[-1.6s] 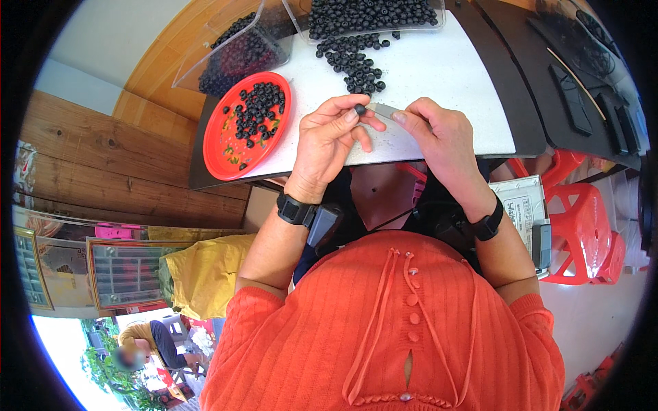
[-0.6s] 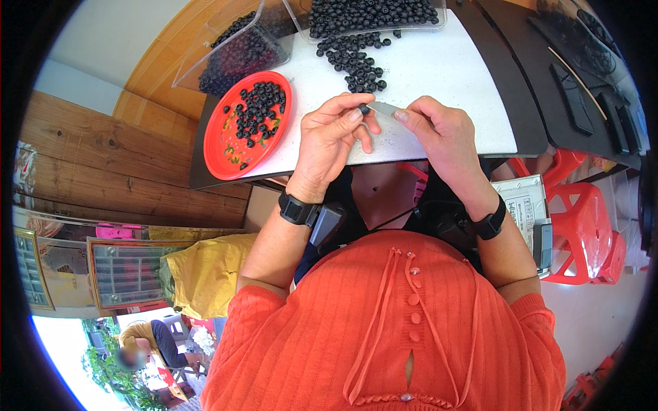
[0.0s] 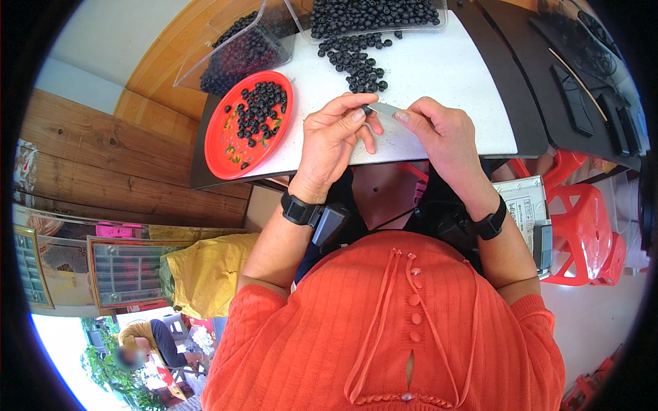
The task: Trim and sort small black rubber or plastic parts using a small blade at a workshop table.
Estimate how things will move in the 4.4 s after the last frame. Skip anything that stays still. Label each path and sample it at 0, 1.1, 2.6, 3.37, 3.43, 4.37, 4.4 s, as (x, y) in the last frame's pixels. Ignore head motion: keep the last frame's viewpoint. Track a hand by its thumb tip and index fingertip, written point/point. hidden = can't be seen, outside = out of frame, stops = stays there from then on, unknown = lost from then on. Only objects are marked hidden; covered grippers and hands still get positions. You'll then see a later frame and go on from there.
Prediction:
small metal knife: (387, 109) (388, 109) (415, 102) (395, 108) stops
small black rubber part: hidden hidden (358, 96) (374, 108) stops
left hand: (359, 111)/(374, 96) (361, 113)/(373, 97) (356, 98)/(351, 93) (370, 114)/(377, 105) (370, 115)/(379, 105) (370, 111)/(381, 96) (370, 111)/(381, 96)
right hand: (402, 114)/(412, 124) (402, 115)/(412, 122) (430, 108)/(440, 116) (408, 112)/(422, 117) stops

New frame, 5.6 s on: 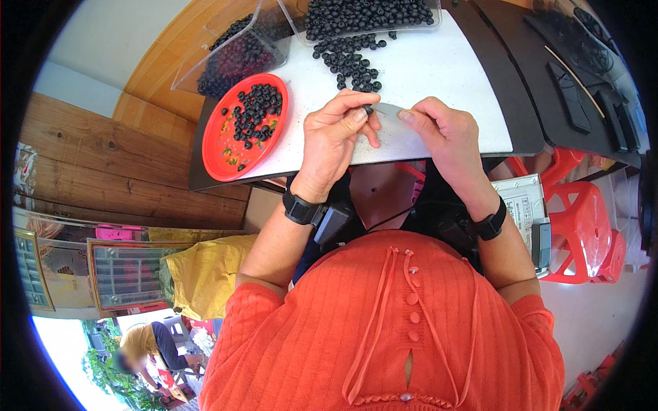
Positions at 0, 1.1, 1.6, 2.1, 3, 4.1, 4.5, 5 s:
small metal knife: (390, 110) (387, 115) (410, 102) (411, 103) (409, 108) (385, 106) stops
small black rubber part: hidden hidden (366, 94) (361, 95) (357, 109) (365, 107) stops
left hand: (363, 112)/(375, 97) (361, 116)/(375, 103) (259, 102)/(262, 85) (363, 99)/(361, 90) (355, 109)/(352, 105) (359, 108)/(371, 99) stops
right hand: (404, 116)/(413, 121) (401, 117)/(414, 124) (419, 108)/(426, 118) (426, 106)/(438, 116) (425, 112)/(437, 118) (397, 112)/(409, 117) stops

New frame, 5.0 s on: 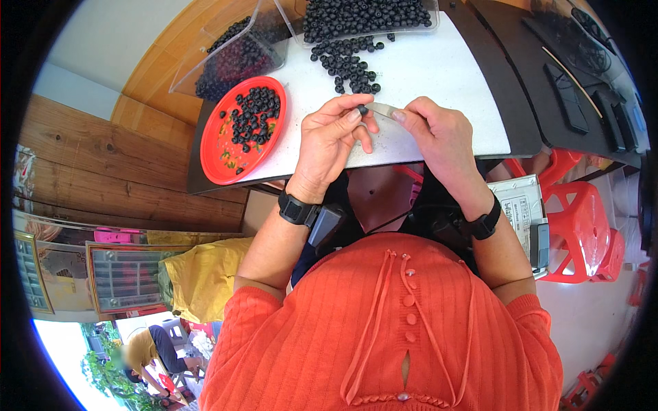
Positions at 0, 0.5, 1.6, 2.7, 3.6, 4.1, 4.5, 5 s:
small metal knife: (385, 109) (383, 110) (388, 106) (386, 106) (397, 103) (386, 105) stops
small black rubber part: hidden hidden hidden (337, 88) (350, 106) (361, 106) stops
left hand: (355, 113)/(368, 97) (356, 112)/(369, 98) (360, 111)/(374, 94) (335, 89)/(330, 86) (339, 110)/(342, 106) (353, 106)/(366, 97) stops

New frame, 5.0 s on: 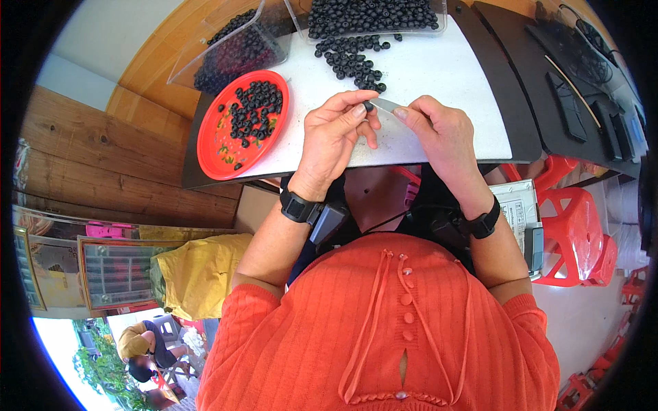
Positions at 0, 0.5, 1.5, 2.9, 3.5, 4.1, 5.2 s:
small metal knife: (387, 105) (386, 105) (387, 107) (428, 87) (425, 103) (419, 111) (406, 110)
small black rubber part: hidden hidden hidden hidden (375, 85) hidden (354, 99)
left hand: (359, 107)/(373, 92) (359, 108)/(373, 92) (363, 110)/(376, 96) (256, 94)/(262, 82) (373, 92)/(368, 84) (365, 110)/(367, 108) (355, 104)/(351, 97)
right hand: (400, 110)/(411, 120) (399, 111)/(411, 120) (399, 112)/(410, 121) (438, 96)/(441, 107) (439, 109)/(449, 117) (434, 116)/(441, 113) (424, 113)/(429, 108)

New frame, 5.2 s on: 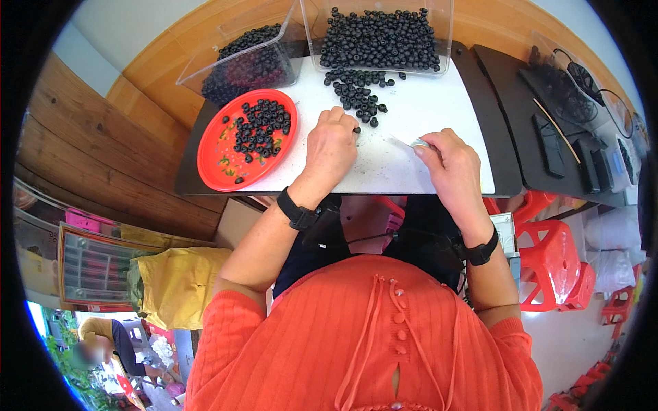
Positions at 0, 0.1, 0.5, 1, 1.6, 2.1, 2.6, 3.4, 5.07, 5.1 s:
small metal knife: (405, 145) (401, 141) (396, 136) (393, 137) (387, 141) (387, 144) (385, 146) (388, 145) (414, 139) (415, 139)
small black rubber part: (357, 129) (357, 131) (366, 137) (372, 139) (369, 139) (368, 140) (366, 142) (369, 141) hidden hidden
left hand: (357, 134)/(354, 127) (357, 133)/(354, 127) (361, 140)/(366, 137) (366, 139)/(377, 129) (364, 139)/(377, 127) (364, 141)/(377, 128) (362, 143)/(375, 133) (363, 143)/(377, 131) (370, 136)/(374, 130) (371, 136)/(374, 130)
right hand: (421, 149)/(425, 145) (414, 147)/(421, 145) (411, 144)/(416, 146) (406, 147)/(408, 148) (400, 150)/(406, 154) (401, 151)/(405, 154) (397, 154)/(405, 159) (401, 152)/(407, 157) (428, 148)/(434, 154) (428, 147)/(434, 154)

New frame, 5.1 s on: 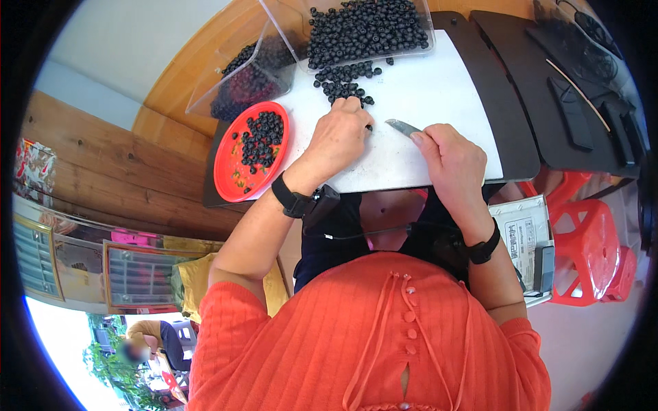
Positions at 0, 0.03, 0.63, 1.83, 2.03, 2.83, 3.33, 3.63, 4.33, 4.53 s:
small metal knife: (403, 127) (404, 127) (407, 127) (376, 139) (376, 138) (371, 142) (371, 144) (367, 150) (374, 144) (373, 145)
small black rubber part: (369, 127) (370, 127) (365, 136) (349, 138) (351, 139) (350, 143) stops
left hand: (364, 130)/(367, 124) (365, 130)/(368, 123) (362, 139)/(366, 132) (343, 141)/(356, 126) (347, 143)/(358, 130) (345, 147)/(359, 132) stops
right hand: (418, 135)/(431, 141) (418, 134)/(431, 140) (421, 136)/(433, 141) (388, 145)/(400, 152) (388, 145)/(400, 152) (384, 149)/(401, 157) (383, 150)/(400, 158) (381, 155)/(399, 160) (386, 150)/(401, 157) (385, 151)/(402, 159)

